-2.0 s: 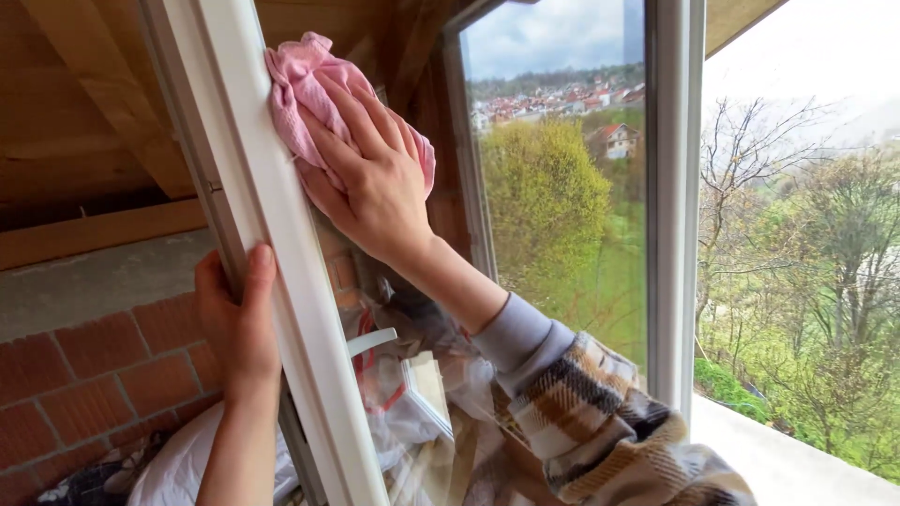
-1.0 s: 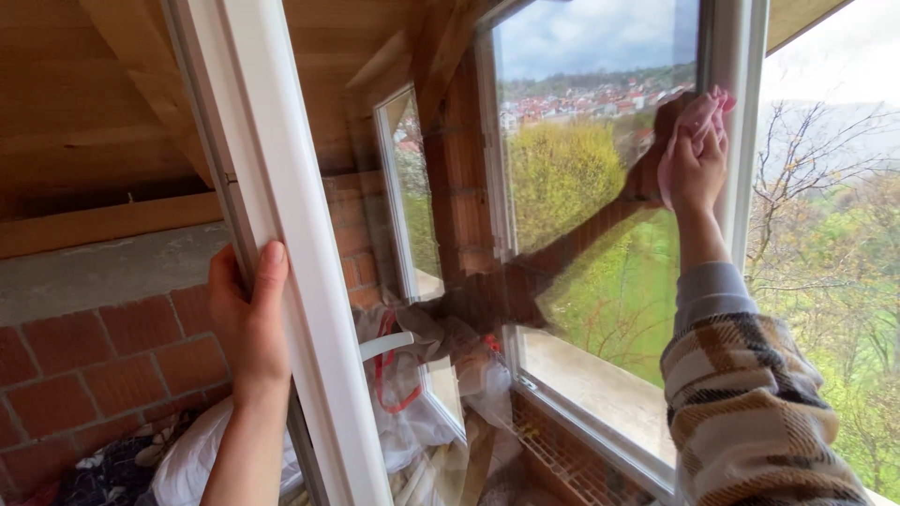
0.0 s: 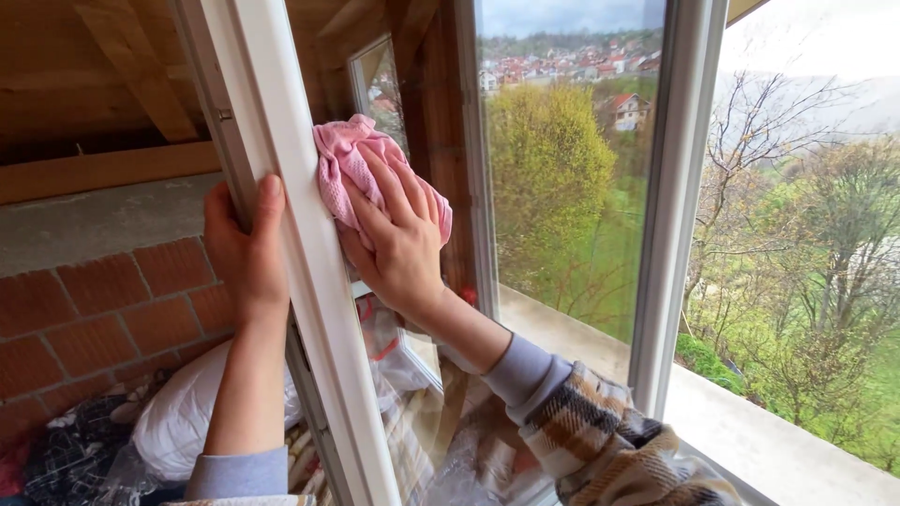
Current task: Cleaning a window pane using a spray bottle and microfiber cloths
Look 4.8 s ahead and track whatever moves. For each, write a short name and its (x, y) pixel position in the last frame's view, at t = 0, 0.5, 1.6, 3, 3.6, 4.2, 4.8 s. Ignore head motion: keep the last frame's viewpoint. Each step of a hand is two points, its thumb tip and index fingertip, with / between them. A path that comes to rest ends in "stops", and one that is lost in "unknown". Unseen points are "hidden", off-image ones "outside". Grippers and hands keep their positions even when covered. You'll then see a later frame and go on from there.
pink microfiber cloth: (377, 176) (551, 121) (482, 219) (637, 234) (589, 262) (415, 339) (471, 330)
left hand: (279, 180)/(255, 184) (281, 174)/(257, 178) (285, 169)/(259, 172) (352, 288)/(294, 274) (352, 289)/(294, 278) (356, 302)/(284, 282) (379, 380)/(300, 364)
right hand: (342, 221)/(334, 181) (529, 141)/(544, 105) (452, 238)/(471, 198) (617, 246)/(634, 226) (564, 275)/(587, 255) (387, 369)/(384, 342) (447, 362)/(452, 335)

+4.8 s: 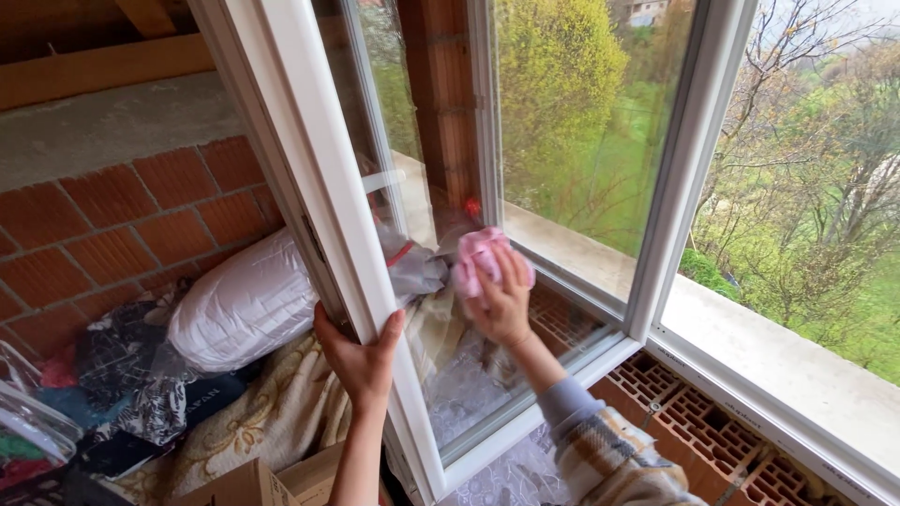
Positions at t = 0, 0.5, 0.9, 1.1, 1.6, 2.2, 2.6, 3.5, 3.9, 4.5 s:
pink microfiber cloth: (488, 261) (652, 224) (633, 245) (571, 275) (449, 365) (575, 299) (647, 277) (454, 393) (515, 382) (643, 314)
right hand: (464, 293)/(469, 266) (633, 223)/(665, 201) (618, 236)/(645, 224) (554, 286)/(581, 268) (424, 400)/(421, 376) (558, 317)/(569, 291) (632, 277)/(655, 272) (433, 421)/(437, 393) (500, 406)/(495, 388) (630, 305)/(651, 303)

